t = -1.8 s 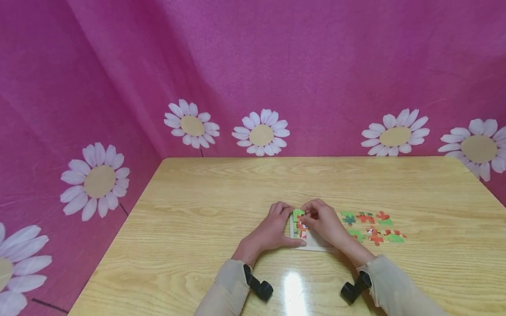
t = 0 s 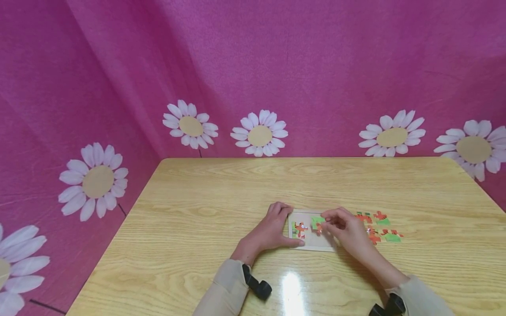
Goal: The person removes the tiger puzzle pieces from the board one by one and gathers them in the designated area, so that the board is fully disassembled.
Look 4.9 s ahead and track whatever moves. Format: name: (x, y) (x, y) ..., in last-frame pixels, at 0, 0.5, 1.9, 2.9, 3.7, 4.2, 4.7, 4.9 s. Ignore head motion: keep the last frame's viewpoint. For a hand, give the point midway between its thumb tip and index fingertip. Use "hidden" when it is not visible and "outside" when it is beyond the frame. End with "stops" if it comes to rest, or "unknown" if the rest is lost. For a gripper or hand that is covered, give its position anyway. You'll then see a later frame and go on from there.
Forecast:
green and orange corner puzzle piece: (317, 224) (327, 229) (353, 247) (355, 250) (354, 251) (354, 251) (353, 256) hidden
right hand: (321, 218) (331, 223) (357, 241) (357, 244) (355, 246) (353, 245) (337, 238) (326, 233)

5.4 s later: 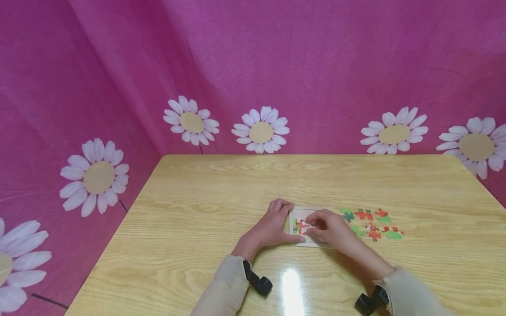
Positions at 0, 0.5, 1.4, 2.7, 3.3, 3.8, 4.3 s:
orange, white and green edge puzzle piece: (300, 224) (300, 224) (299, 223) (311, 225) (323, 229) (336, 232) (351, 236)
right hand: (308, 223) (304, 221) (306, 220) (316, 220) (328, 224) (341, 227) (356, 231)

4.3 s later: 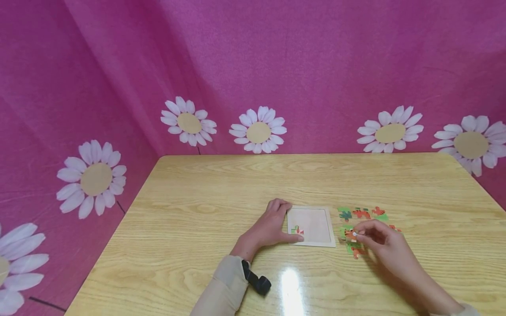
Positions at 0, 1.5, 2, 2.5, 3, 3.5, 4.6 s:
orange, white and green edge puzzle piece: (348, 234) (374, 242) (374, 245) stops
right hand: (353, 229) (377, 236) (379, 238) (378, 240) (377, 241) (377, 241) (359, 235)

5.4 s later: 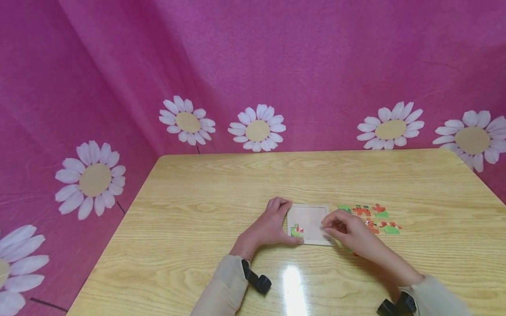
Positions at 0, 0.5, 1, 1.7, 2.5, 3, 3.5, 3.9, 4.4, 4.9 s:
green corner puzzle piece with dark bush: (296, 231) (296, 231) (296, 232) (297, 232) (298, 232) (306, 231) (317, 232) (329, 234) (343, 236) (356, 239)
right hand: (323, 225) (308, 225) (300, 225) (300, 224) (301, 223) (309, 222) (319, 223) (329, 225) (343, 227) (356, 229)

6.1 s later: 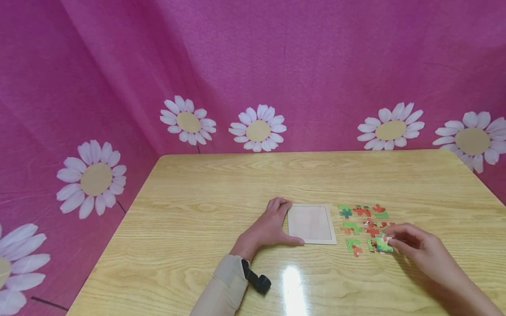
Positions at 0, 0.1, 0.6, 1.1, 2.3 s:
green corner puzzle piece with dark bush: (384, 244) (387, 245) (398, 247) stops
right hand: (383, 232) (385, 233) (395, 234) stops

